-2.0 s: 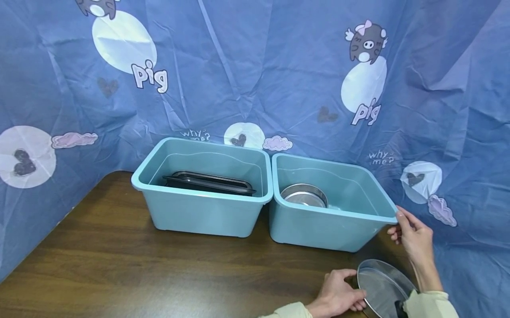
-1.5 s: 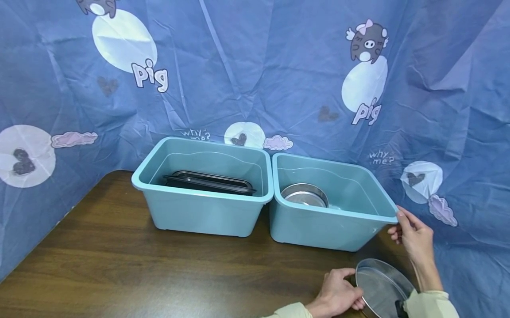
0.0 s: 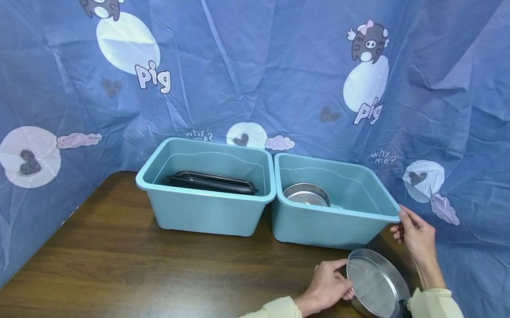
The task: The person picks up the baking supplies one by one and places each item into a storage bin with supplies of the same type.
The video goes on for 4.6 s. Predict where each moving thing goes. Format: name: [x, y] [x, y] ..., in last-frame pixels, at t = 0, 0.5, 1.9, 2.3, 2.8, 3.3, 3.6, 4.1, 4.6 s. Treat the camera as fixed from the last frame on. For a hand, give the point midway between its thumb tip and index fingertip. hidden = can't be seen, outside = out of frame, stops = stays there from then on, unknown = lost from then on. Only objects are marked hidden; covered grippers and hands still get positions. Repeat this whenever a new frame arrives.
round metal flour sieve: [379, 284] [371, 281] [363, 278] [362, 276] [363, 274] [367, 272] [366, 271] [369, 268] [370, 269]
left hand: [344, 266] [336, 263] [326, 259] [326, 257] [326, 254] [329, 251] [328, 250] stops

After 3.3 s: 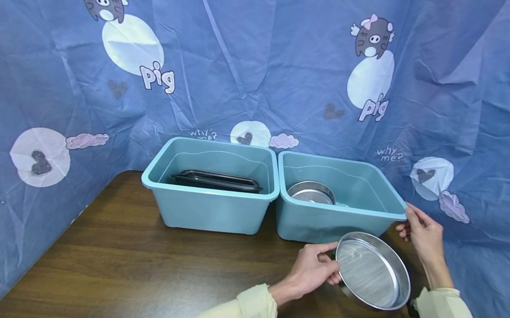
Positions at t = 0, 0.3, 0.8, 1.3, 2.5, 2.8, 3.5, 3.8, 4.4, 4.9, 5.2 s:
round metal flour sieve: [372, 271] [371, 269] [374, 267] [375, 267] [376, 261] [374, 262] [372, 258] [373, 256] [374, 246] [375, 236] [371, 229]
left hand: [333, 250] [332, 248] [334, 245] [335, 245] [333, 239] [332, 240] [329, 237] [331, 235] [331, 227] [332, 219] [329, 213]

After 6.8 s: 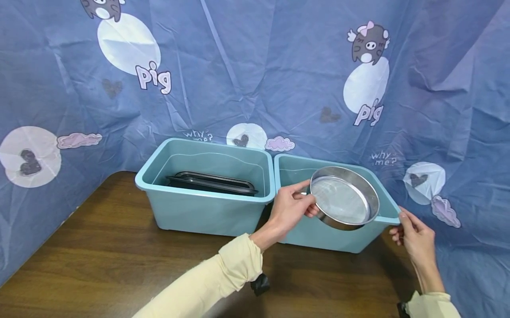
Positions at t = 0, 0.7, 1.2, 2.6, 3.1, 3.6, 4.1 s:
round metal flour sieve: [344, 198] [334, 187] [329, 183] [316, 195] stops
left hand: [308, 188] [302, 180] [297, 176] [297, 167] [294, 169] [290, 177] unknown

